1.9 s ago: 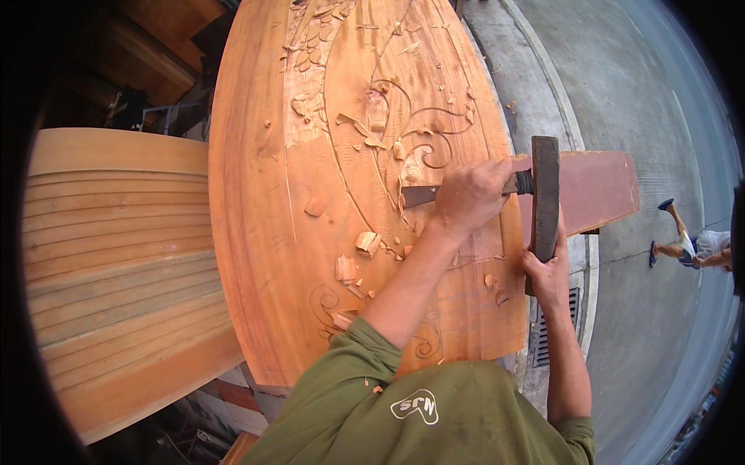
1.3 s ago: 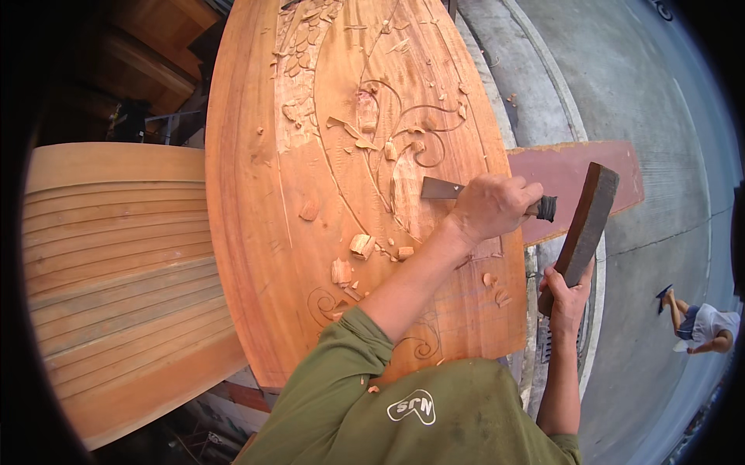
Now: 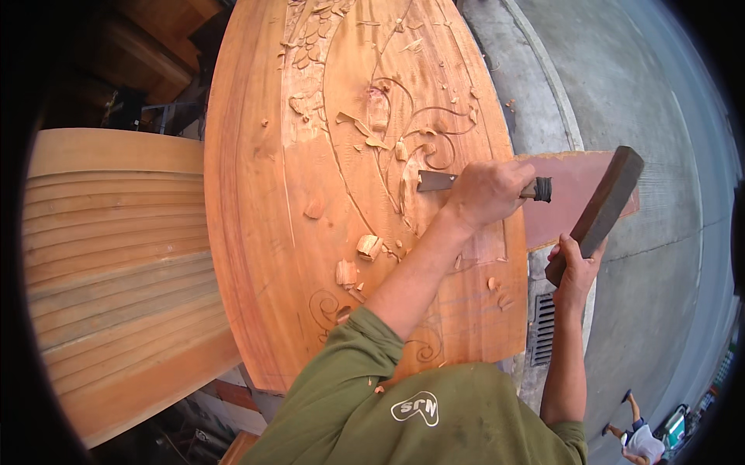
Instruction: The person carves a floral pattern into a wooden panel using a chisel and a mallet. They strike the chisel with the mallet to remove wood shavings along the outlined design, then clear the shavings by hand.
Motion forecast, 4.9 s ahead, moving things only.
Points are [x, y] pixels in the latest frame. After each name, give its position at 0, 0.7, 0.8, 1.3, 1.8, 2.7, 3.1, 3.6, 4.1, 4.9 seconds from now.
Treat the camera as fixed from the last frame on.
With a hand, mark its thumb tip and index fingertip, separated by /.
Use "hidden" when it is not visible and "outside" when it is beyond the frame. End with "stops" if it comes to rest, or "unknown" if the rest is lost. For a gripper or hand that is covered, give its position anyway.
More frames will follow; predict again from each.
wide flat chisel with black-wrapped wooden handle: [484, 185] [479, 180] [483, 181] [476, 182] [477, 183] [360, 207] [444, 269] [343, 187] [354, 185] [354, 186]
dark wooden block mallet: [597, 214] [597, 211] [588, 215] [558, 210] [596, 227] [549, 238] stops
left hand: [526, 190]/[517, 184] [521, 181]/[517, 174] [527, 180]/[521, 172] [521, 183]/[513, 173] [522, 186]/[510, 179] [403, 187]/[383, 175] [478, 261]/[476, 234] [310, 133]/[308, 139] [339, 140]/[327, 133] [348, 146]/[337, 142]
right hand: [562, 236]/[582, 217] [567, 230]/[582, 215] [541, 241]/[568, 212] [537, 247]/[569, 205] [558, 239]/[574, 229] [516, 273]/[536, 248] [516, 270]/[534, 247] [516, 269]/[531, 249] stops

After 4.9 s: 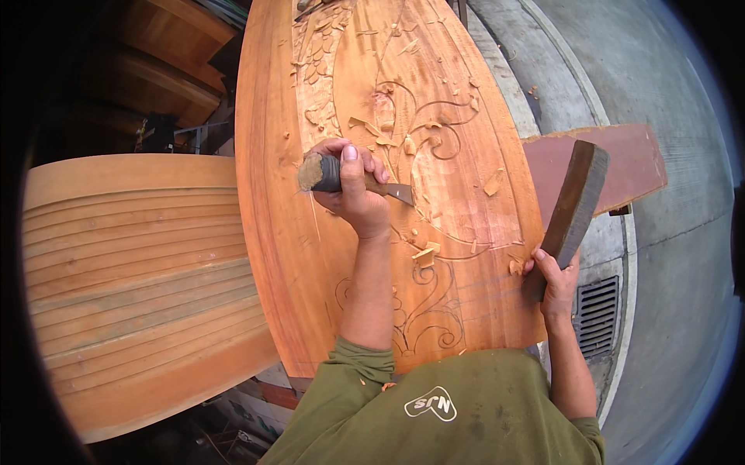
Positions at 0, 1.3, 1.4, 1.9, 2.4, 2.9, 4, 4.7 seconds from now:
wide flat chisel with black-wrapped wooden handle: [359, 181] [376, 175] [376, 175] [381, 163] [359, 156] [378, 142] [500, 178] [492, 188]
dark wooden block mallet: [569, 217] [510, 47] [529, 50] [405, 126] [502, 45] [393, 85] [617, 226] [592, 188]
left hand: [348, 147]/[340, 144] [388, 140]/[380, 141] [390, 141]/[381, 141] [401, 130]/[394, 133] [362, 127]/[361, 120] [399, 118]/[386, 113] [549, 179]/[554, 153] [547, 199]/[550, 167]
right hand: [538, 250]/[550, 237] [545, 145]/[560, 27] [536, 139]/[577, 3] [504, 169]/[438, 94] [535, 150]/[539, 39] [498, 147]/[442, 59] [590, 256]/[607, 237] [568, 223]/[584, 195]

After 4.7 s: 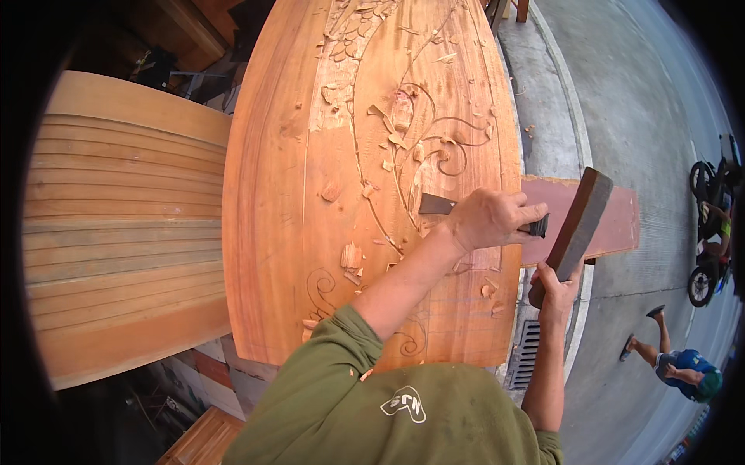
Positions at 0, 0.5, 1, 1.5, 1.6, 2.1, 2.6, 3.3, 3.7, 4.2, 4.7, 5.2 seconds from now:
wide flat chisel with black-wrapped wooden handle: [483, 214] [480, 200] [475, 207] [400, 59] [387, 113] [355, 256] [479, 203] [469, 190] [468, 227] [304, 269] [295, 262] [300, 266]
dark wooden block mallet: [573, 236] [562, 235] [565, 241] [550, 272] [549, 276] [550, 278] [592, 303] [544, 193] [556, 216] [530, 303] [444, 297] [421, 309]
left hand: [532, 237]/[542, 209] [529, 217]/[538, 186] [525, 231]/[529, 202] [477, 92]/[451, 64] [451, 123]/[438, 92] [412, 247]/[405, 214] [533, 207]/[530, 183] [520, 179]/[511, 155] [512, 235]/[526, 199] [343, 243]/[326, 223] [334, 228]/[306, 205] [339, 233]/[312, 207]
right hand: [543, 262]/[564, 240] [534, 265]/[555, 241] [528, 279]/[565, 247] [513, 301]/[539, 277] [512, 305]/[534, 284] [513, 303]/[531, 288] [556, 321]/[567, 309] [545, 231]/[562, 188] [540, 264]/[564, 213] [490, 333]/[511, 310] [444, 342]/[486, 301] [427, 348]/[454, 306]

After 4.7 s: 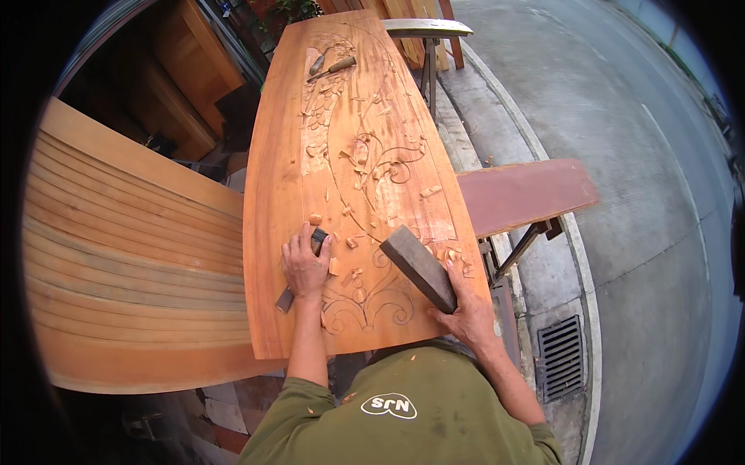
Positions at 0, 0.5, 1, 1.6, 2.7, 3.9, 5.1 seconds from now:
dark wooden block mallet: [420, 269] [406, 286] [416, 289] stops
right hand: [433, 312]/[453, 260] [421, 321]/[430, 274] [374, 402]/[263, 332] [353, 432]/[282, 380] [471, 440]/[482, 424] [450, 447]/[469, 430] [430, 331]/[454, 294]

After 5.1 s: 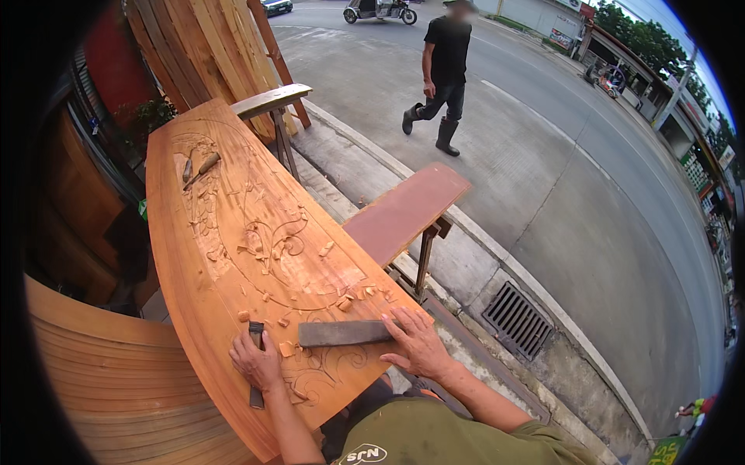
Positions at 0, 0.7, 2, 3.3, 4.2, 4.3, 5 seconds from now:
wide flat chisel with black-wrapped wooden handle: [256, 364] [254, 369] hidden [284, 341] [347, 217] stops
dark wooden block mallet: [349, 332] [349, 332] [349, 332] [387, 336] [463, 224] [462, 207] [393, 199]
left hand: [263, 336]/[245, 330] [259, 341]/[242, 335] [262, 255]/[243, 250] [307, 326]/[287, 313] [378, 205]/[360, 206] [374, 204]/[358, 206] [366, 201]/[354, 203]
right hand: [387, 359]/[387, 319] [388, 357]/[382, 323] [432, 365]/[459, 342] [431, 350]/[415, 320] [459, 266]/[466, 258] [459, 245]/[465, 237] [404, 225]/[407, 210]

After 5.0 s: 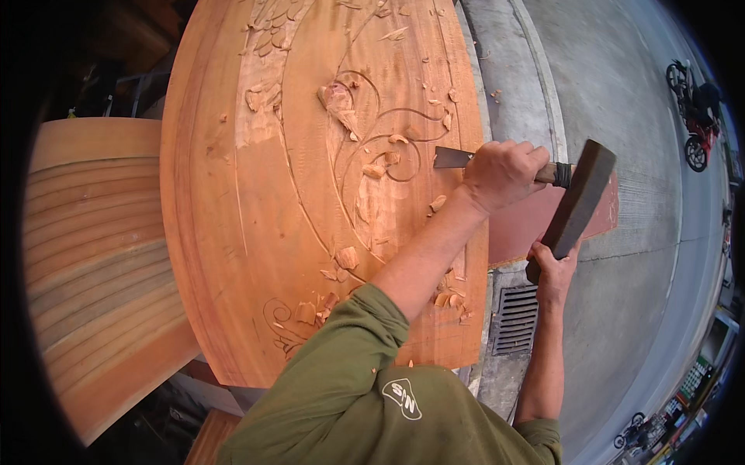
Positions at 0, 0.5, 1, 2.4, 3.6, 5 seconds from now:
wide flat chisel with black-wrapped wooden handle: [503, 166] [496, 165] [497, 161] [491, 146] [499, 198] [492, 179]
dark wooden block mallet: [574, 210] [576, 214] [615, 231] [602, 185] [567, 303] [582, 233]
left hand: [546, 177]/[531, 166] [539, 178]/[526, 167] [542, 171]/[526, 160] [532, 150]/[519, 136] [539, 216]/[534, 200] [531, 195]/[527, 177]
right hand: [550, 242]/[568, 224] [550, 246]/[573, 219] [570, 231]/[583, 220] [561, 205]/[576, 186] [525, 319]/[549, 305] [549, 257]/[576, 235]

